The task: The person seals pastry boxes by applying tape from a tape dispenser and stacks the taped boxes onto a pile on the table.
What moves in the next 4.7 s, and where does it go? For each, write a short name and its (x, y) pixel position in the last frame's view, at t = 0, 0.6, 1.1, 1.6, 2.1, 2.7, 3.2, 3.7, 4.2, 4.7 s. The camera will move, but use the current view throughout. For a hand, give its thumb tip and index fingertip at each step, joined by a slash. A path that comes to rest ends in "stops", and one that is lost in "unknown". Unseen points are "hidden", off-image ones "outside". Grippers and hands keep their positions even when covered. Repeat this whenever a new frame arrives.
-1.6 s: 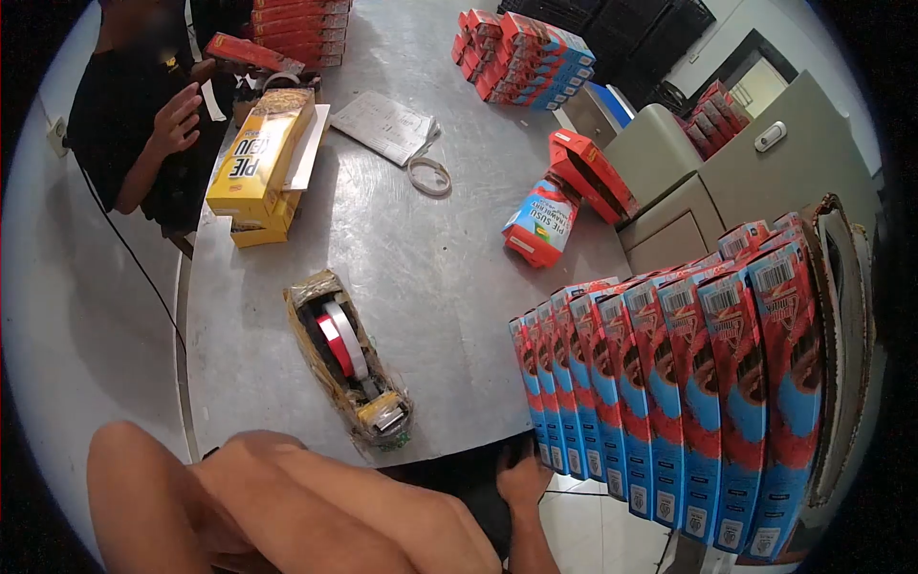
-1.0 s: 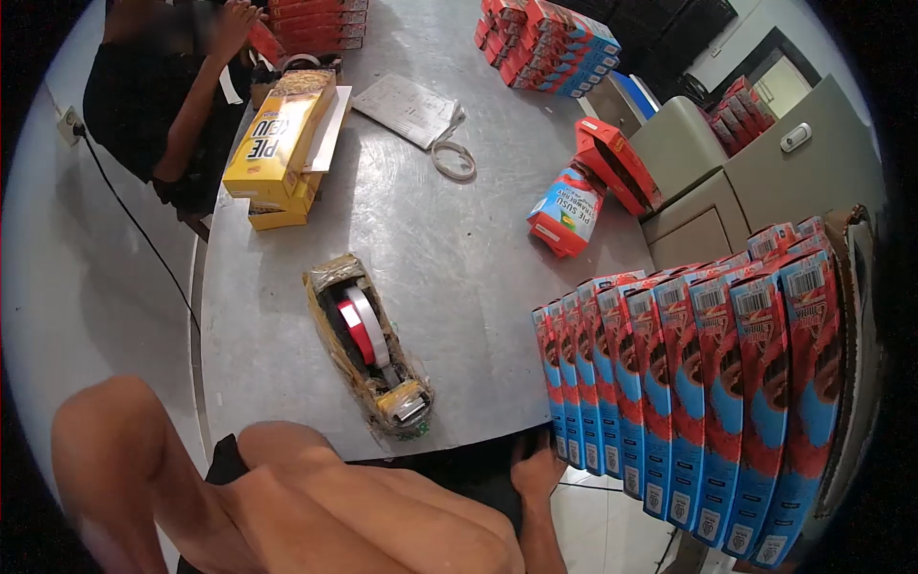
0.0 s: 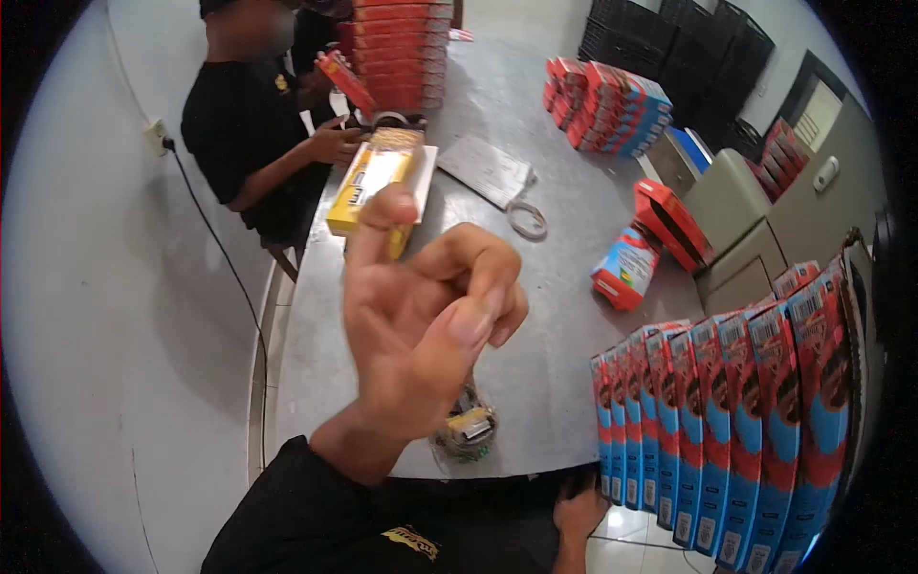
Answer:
left hand: (483, 292)/(426, 175) (485, 271)/(432, 177) (497, 291)/(439, 196) (517, 291)/(462, 216) (494, 300)/(458, 225) (525, 345)/(478, 239) outside outside (422, 558)/(423, 497) (477, 232)/(474, 175)

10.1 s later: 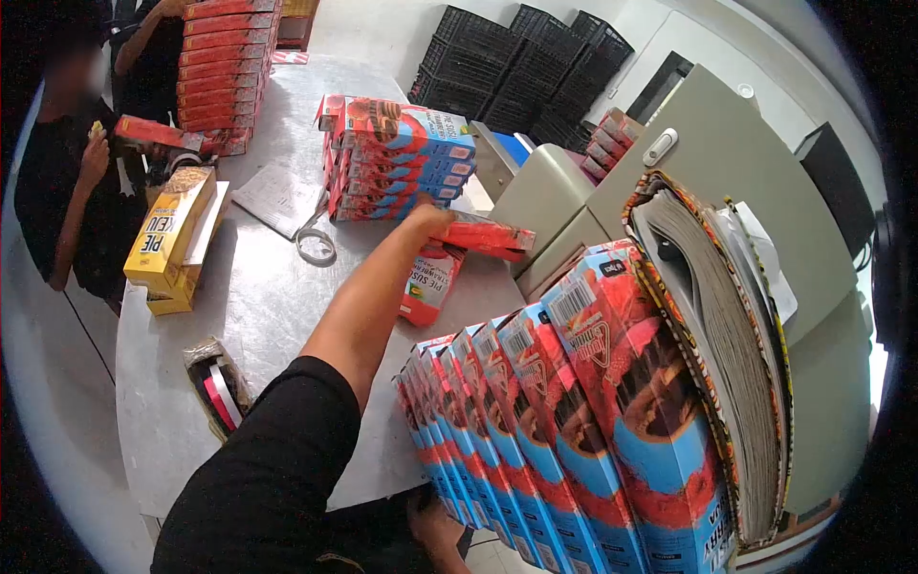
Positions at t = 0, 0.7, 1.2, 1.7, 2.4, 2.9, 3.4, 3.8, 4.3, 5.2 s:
red and blue strawberry pie box: (480, 235) (318, 255) (307, 503) (261, 538) (241, 515) (236, 495) (165, 465) (131, 455) (144, 443) (140, 453)
left hand: (451, 216)/(437, 205) (248, 303)/(223, 252) (236, 573)/(230, 511) (193, 479)/(211, 463) (230, 542)/(208, 468) (220, 526)/(186, 443) (167, 542)/(130, 472) (89, 484)/(84, 447) (53, 434)/(80, 429) (95, 483)/(67, 439)
right hand: (415, 494)/(437, 484) (390, 533)/(398, 511) (322, 526)/(324, 472) (262, 547)/(279, 491) (257, 528)/(269, 486) (240, 522)/(259, 462) (177, 477)/(196, 451) (180, 463)/(154, 442) (168, 484)/(137, 444) (167, 424)/(140, 379)

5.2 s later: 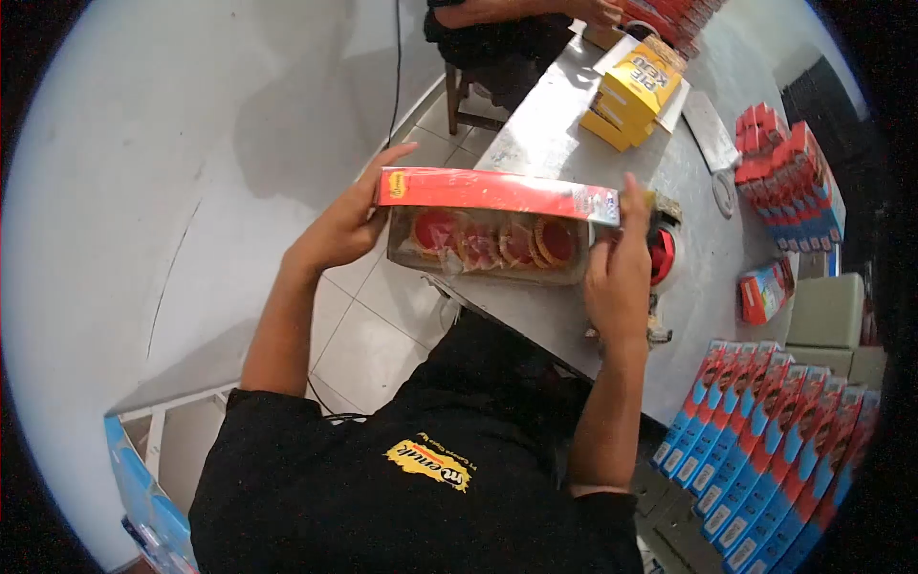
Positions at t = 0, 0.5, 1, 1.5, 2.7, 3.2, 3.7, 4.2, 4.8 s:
red and blue strawberry pie box: (499, 220) (475, 255) (571, 311) (491, 432) (464, 328) (500, 419) (604, 346) (554, 369) (616, 263)
left hand: (401, 206)/(408, 142) (399, 279)/(390, 216) (528, 338)/(515, 248) (509, 482)/(563, 429) (440, 353)/(488, 318) (502, 472)/(570, 414) (670, 378)/(659, 326) (561, 297)/(607, 374) (661, 294)/(648, 255)
right hand: (611, 234)/(634, 183) (559, 302)/(580, 260) (625, 333)/(665, 295) (659, 330)/(659, 323) (650, 375)/(679, 349) (606, 507)/(631, 410) (655, 477)/(678, 456) (641, 391)/(653, 384) (658, 383)/(653, 382)

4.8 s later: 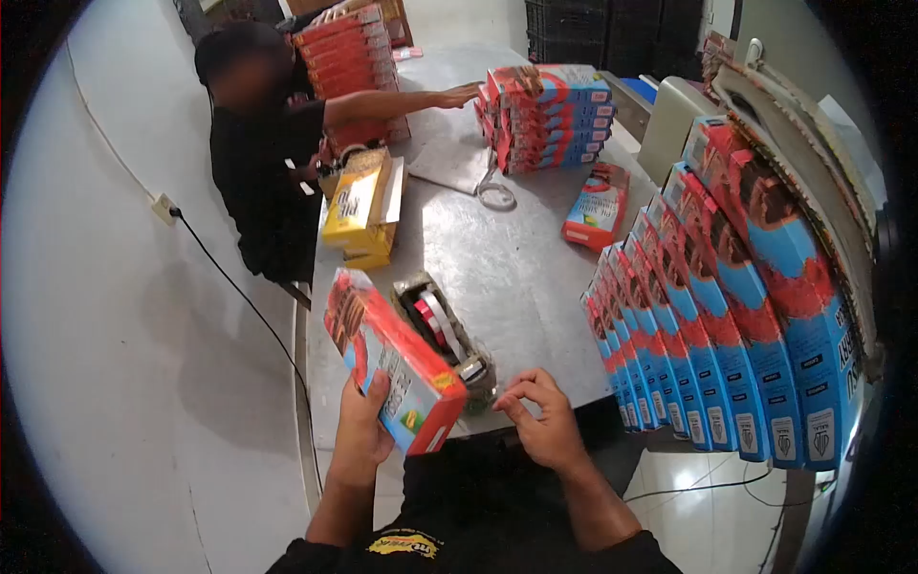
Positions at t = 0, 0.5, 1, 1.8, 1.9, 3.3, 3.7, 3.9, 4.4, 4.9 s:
red and blue strawberry pie box: (393, 359) (463, 407) (557, 370) (578, 364) stops
red and blue strawberry pie box: (597, 205) (597, 205) (597, 205) (597, 201) (591, 205) (415, 505) stops
left hand: (380, 368)/(391, 340) (435, 434)/(463, 378) (561, 411)/(528, 357) (604, 232)/(576, 227) (593, 220)/(582, 227) (413, 537)/(442, 477) (413, 542)/(445, 483) (414, 539)/(446, 479) (413, 539)/(446, 482) (422, 538)/(452, 482)
right hand: (498, 400)/(502, 400) (483, 517)/(495, 486) (548, 452)/(570, 400) (570, 411)/(574, 371) (565, 412)/(574, 372) (490, 396)/(495, 398) (491, 393)/(495, 400) (491, 395)/(494, 403) (493, 409)/(495, 420) (454, 366)/(469, 320)

